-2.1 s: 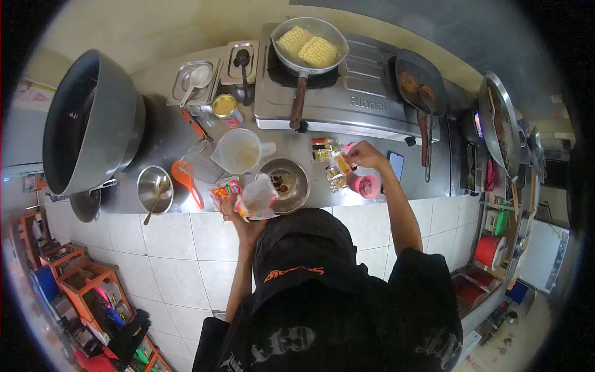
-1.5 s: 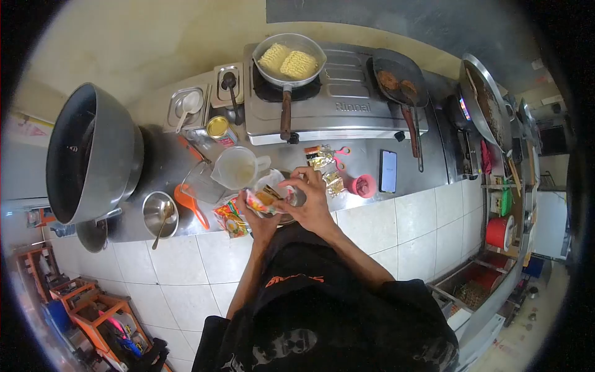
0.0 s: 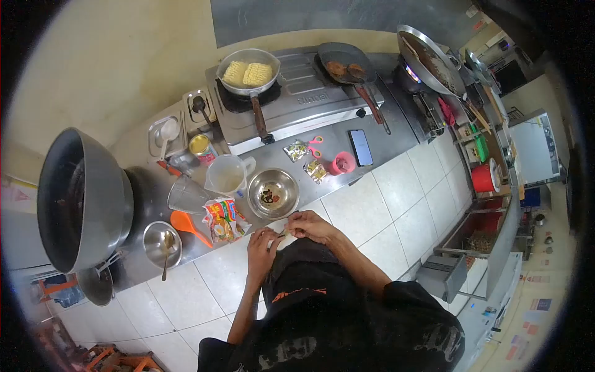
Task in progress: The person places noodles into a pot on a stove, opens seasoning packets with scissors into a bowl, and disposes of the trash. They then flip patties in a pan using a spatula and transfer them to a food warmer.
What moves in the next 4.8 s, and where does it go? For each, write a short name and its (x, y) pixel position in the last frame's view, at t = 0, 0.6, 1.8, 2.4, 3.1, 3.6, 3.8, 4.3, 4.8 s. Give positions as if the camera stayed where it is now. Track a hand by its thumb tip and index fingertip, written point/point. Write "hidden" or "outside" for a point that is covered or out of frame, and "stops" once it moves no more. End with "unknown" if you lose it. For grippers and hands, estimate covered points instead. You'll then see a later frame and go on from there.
orange and black sauce sachet strip: (281, 233) (319, 205) (318, 197) (316, 229) (316, 242) (309, 246) (310, 246) (312, 245) (284, 230)
left hand: (279, 237)/(276, 235) (313, 209)/(311, 209) (325, 197)/(317, 191) (317, 226)/(310, 224) (309, 238)/(303, 235) (298, 241)/(298, 240) (299, 241)/(299, 239) (303, 240)/(300, 238) (292, 225)/(283, 223)
right hand: (288, 224)/(288, 225) (326, 204)/(316, 196) (338, 175)/(337, 176) (365, 106)/(362, 116) (357, 114)/(366, 113) (360, 113)/(367, 113) (359, 113)/(367, 115) (355, 116)/(363, 119) (317, 146)/(314, 140)

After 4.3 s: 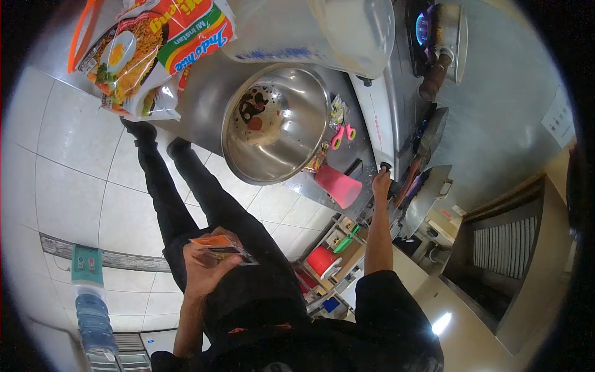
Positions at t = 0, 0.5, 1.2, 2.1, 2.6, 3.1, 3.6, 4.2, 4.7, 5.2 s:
orange and black sauce sachet strip: (223, 248) (322, 304) (418, 300) (383, 213) (389, 194) (404, 202) (400, 195) (342, 154) (303, 121) (303, 114)
pink scissors: (343, 133) (343, 133) (354, 136) (308, 228) (316, 213) (326, 216) (333, 215) (304, 190) (289, 170) (264, 155)
left hand: (242, 258)/(237, 246) (347, 313)/(327, 283) (413, 308)/(416, 280) (377, 232)/(375, 203) (383, 217)/(383, 181) (398, 221)/(397, 186) (392, 218)/(391, 185) (345, 183)/(335, 133) (307, 161)/(295, 114) (304, 159)/(298, 100)
right hand: (384, 165)/(379, 172) (369, 156)/(373, 147) (359, 146)/(367, 147) (328, 260)/(330, 230) (346, 250)/(332, 205) (344, 250)/(355, 217) (359, 253)/(355, 215) (328, 225)/(333, 194) (323, 203)/(313, 164) (296, 183)/(288, 149)

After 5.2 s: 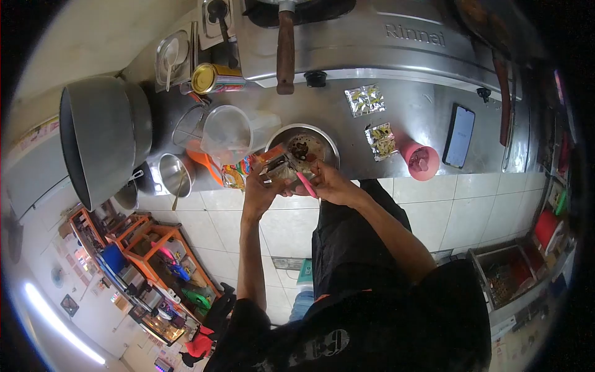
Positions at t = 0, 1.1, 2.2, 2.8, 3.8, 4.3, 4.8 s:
orange and black sauce sachet strip: (277, 163) (280, 170) (289, 165) (275, 169) (276, 168) (261, 176) (259, 178)
pink scissors: (302, 179) (303, 176) (373, 157) stops
slotted metal spatula: (513, 88) (513, 88) (513, 88) (513, 88) (538, 74) (524, 62) (532, 54)
round brown patty: (470, 5) (470, 5) (470, 5) (470, 5) (470, 5) (470, 5) outside
left hand: (290, 181)/(277, 156) (288, 190)/(282, 165) (287, 173)/(290, 161) (280, 173)/(275, 165) (263, 173)/(265, 169) (250, 180)/(253, 177) (246, 183)/(247, 180)
right hand: (302, 191)/(304, 172) (297, 188)/(304, 174) (367, 167)/(372, 161) (290, 179)/(291, 169) (554, 147)/(556, 147) unknown

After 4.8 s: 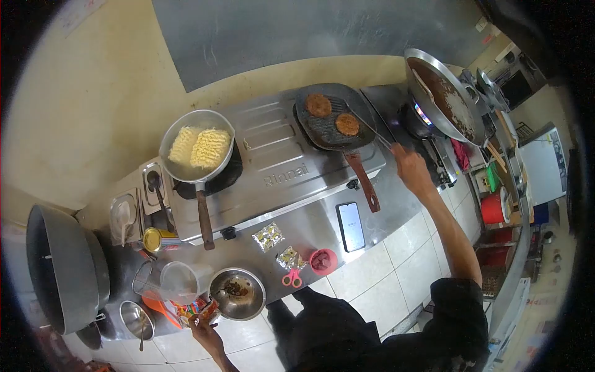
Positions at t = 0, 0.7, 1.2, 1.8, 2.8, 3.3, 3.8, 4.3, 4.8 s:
orange and black sauce sachet strip: (208, 311) (209, 312) (206, 316) (204, 315) (209, 311) (217, 312) (220, 315) (219, 318) (220, 313)
slotted metal spatula: (370, 128) (373, 138) (354, 138) (386, 135) (397, 128) (368, 133) (375, 129) (369, 139) (354, 157)
round brown patty: (319, 105) (320, 124) (323, 104) stops
round brown patty: (347, 124) (347, 124) (347, 124) (348, 110) (333, 124) (332, 123) (345, 128) stops
left hand: (200, 315)/(200, 314) (201, 316)/(201, 315) (197, 321)/(198, 318) (197, 319)/(197, 318) (201, 317)/(202, 315) (210, 318)/(210, 316) (212, 320)/(211, 317) stops
right hand: (398, 153)/(397, 150) (416, 143)/(415, 143) (385, 156)/(380, 160) (423, 144)/(419, 149) (430, 157)/(430, 153) (418, 153)/(412, 153) (414, 146)/(412, 144) (391, 176)/(379, 155) (368, 186)/(365, 173)

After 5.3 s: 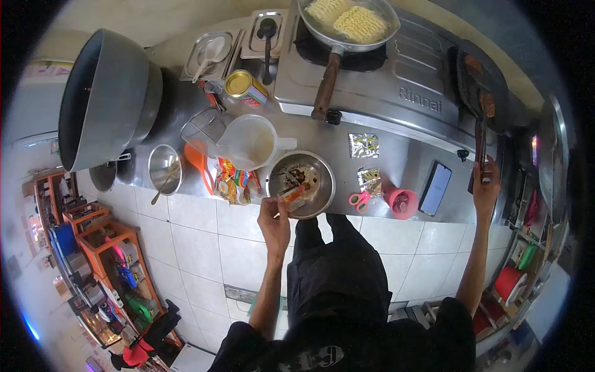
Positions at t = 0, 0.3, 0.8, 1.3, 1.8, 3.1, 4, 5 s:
orange and black sauce sachet strip: (293, 193) (295, 193) (300, 192) (303, 188) (302, 188) (297, 194) (312, 192) (248, 189)
left hand: (281, 198)/(282, 202) (286, 200)/(287, 204) (293, 202)/(293, 207) (301, 202)/(299, 207) (294, 202)/(295, 207) (301, 216)/(295, 215) (231, 172)/(230, 178) (245, 201)/(245, 204)
right hand: (478, 165)/(487, 156) (467, 185)/(475, 180) (300, 201)/(292, 202) (305, 192)/(300, 193) (296, 197)/(292, 199) (301, 196)/(298, 203) (317, 196)/(321, 194) (249, 199)/(249, 195)

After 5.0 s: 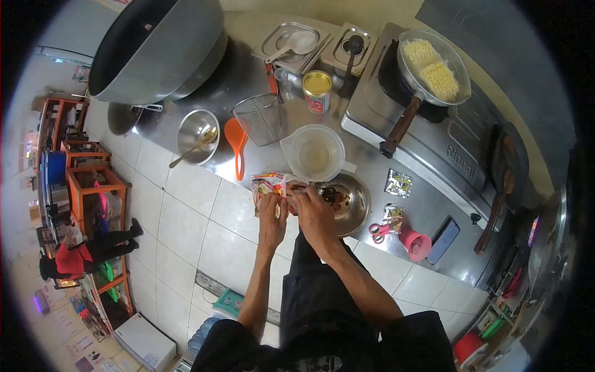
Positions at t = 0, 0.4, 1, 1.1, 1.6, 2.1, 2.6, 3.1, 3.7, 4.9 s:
colorful instant noodle wrapper: (272, 188) (272, 187) (265, 178) (266, 176) (275, 168) (274, 178) stops
orange and black sauce sachet strip: (297, 190) (278, 186) hidden hidden hidden hidden hidden hidden hidden hidden
pink scissors: (380, 231) (380, 231) (380, 231) (380, 231) (380, 231) (380, 231) (380, 231) (380, 231) (379, 232) (393, 278)
silver foil seasoning packet: (399, 183) (399, 183) (399, 183) (399, 183) (399, 183) (399, 182) (386, 260) (373, 262) (362, 266) (389, 227)
pink plastic cup: (416, 245) (416, 245) (416, 245) (416, 245) (416, 245) (416, 245) (416, 245) (416, 242) (436, 230) (436, 230)
left hand: (287, 200)/(284, 203) (277, 192)/(276, 196) (270, 186)/(269, 187) (267, 182)/(268, 183) (269, 183)/(269, 178) (289, 242)/(286, 241) (387, 271)/(389, 258) (373, 259)/(370, 258) (360, 269)/(355, 269) (396, 223)/(388, 223)
right hand: (296, 200)/(296, 196) (294, 201)/(295, 198) (276, 184)/(275, 170) (274, 181)/(273, 164) (355, 220)/(354, 226) (405, 190)/(410, 193) (390, 252)/(407, 247) (420, 256)/(442, 245) (384, 243)/(389, 241) (399, 291)/(402, 300)

